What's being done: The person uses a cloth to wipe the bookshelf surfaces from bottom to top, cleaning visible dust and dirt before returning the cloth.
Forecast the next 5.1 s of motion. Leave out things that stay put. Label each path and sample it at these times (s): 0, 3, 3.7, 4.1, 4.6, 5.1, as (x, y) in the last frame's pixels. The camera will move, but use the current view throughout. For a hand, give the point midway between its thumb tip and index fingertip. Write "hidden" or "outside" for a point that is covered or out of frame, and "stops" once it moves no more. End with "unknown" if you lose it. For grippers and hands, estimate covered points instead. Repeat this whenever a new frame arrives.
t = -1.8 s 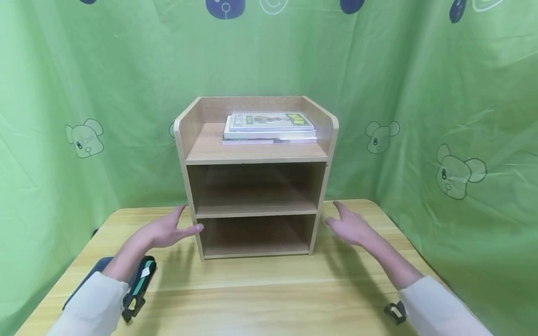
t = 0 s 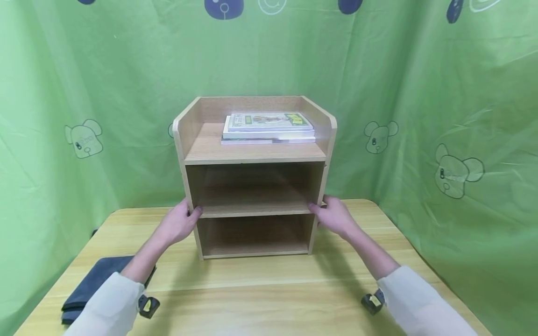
dark blue folded cloth: (105, 284) hidden (154, 278) (189, 271) (229, 242) (223, 251)

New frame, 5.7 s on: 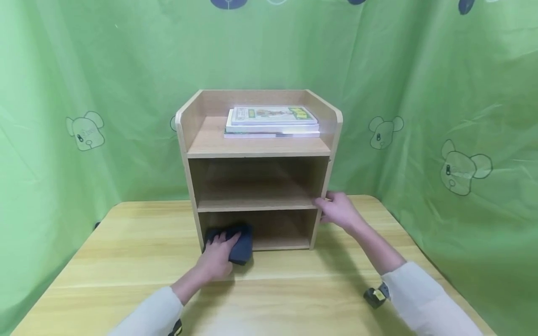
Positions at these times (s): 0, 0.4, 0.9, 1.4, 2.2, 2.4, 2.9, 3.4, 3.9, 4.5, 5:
dark blue folded cloth: (230, 244) (246, 243) (287, 244) (287, 247) (245, 251) (230, 249) (236, 245) (274, 245) (285, 246) (252, 248) (232, 245)
left hand: (247, 246) (268, 247) (311, 248) (315, 252) (267, 255) (252, 253) (260, 248) (299, 248) (313, 251) (275, 248) (252, 245)

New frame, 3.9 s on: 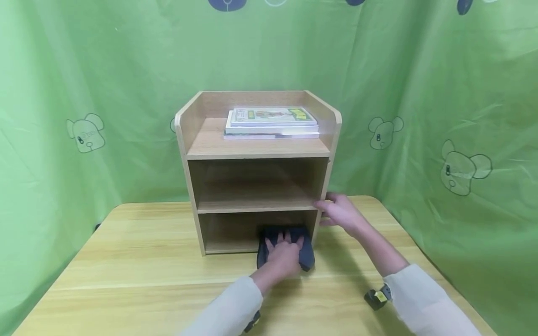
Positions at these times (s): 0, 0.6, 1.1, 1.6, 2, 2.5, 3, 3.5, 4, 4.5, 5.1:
dark blue folded cloth: (285, 247) (252, 249) (232, 246) (243, 246) (282, 247) (295, 248) (305, 242) (309, 234) (298, 241) (293, 249) (296, 248)
left hand: (314, 252) (275, 249) (252, 246) (271, 247) (308, 253) (315, 245) (327, 229) (324, 226) (319, 239) (319, 255) (319, 238)

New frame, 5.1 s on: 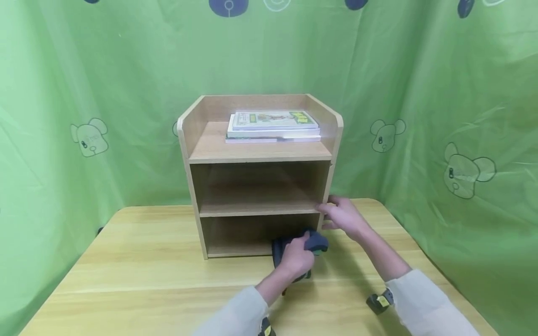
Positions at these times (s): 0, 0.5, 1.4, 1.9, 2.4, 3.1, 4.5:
dark blue folded cloth: (298, 251) (310, 241) (295, 249) (282, 253) (253, 252) stops
left hand: (321, 241) (331, 227) (320, 247) (309, 258) (284, 257) (278, 253) (219, 203)

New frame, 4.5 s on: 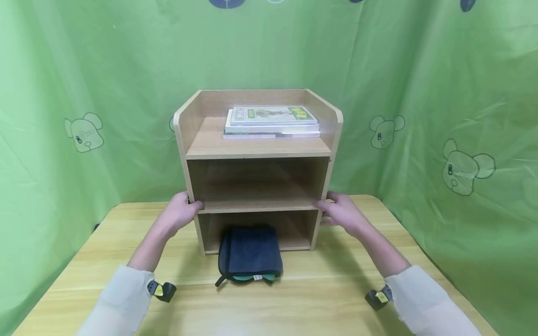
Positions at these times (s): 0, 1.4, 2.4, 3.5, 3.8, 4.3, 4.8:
dark blue folded cloth: (250, 252) (250, 252) (249, 252) (226, 250) (214, 243) (210, 231) (213, 227)
right hand: (329, 199) (315, 231) (251, 254) (232, 252) (226, 243) (225, 230) (227, 231)

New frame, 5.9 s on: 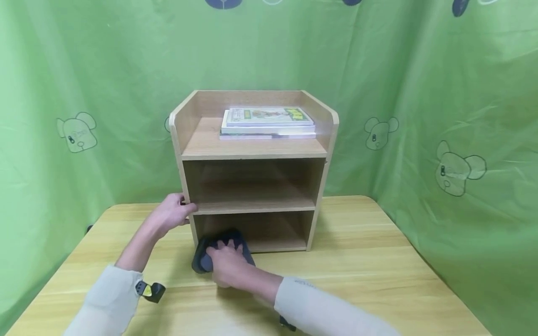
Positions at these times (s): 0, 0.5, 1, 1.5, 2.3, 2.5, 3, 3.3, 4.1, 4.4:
dark blue folded cloth: (222, 252) (217, 241) (207, 230) (207, 228) (221, 250) (221, 250) (239, 246) (256, 245) (262, 245) (265, 245)
right hand: (228, 259) (225, 244) (220, 233) (223, 234) (224, 258) (228, 257) (247, 252) (265, 251) unknown

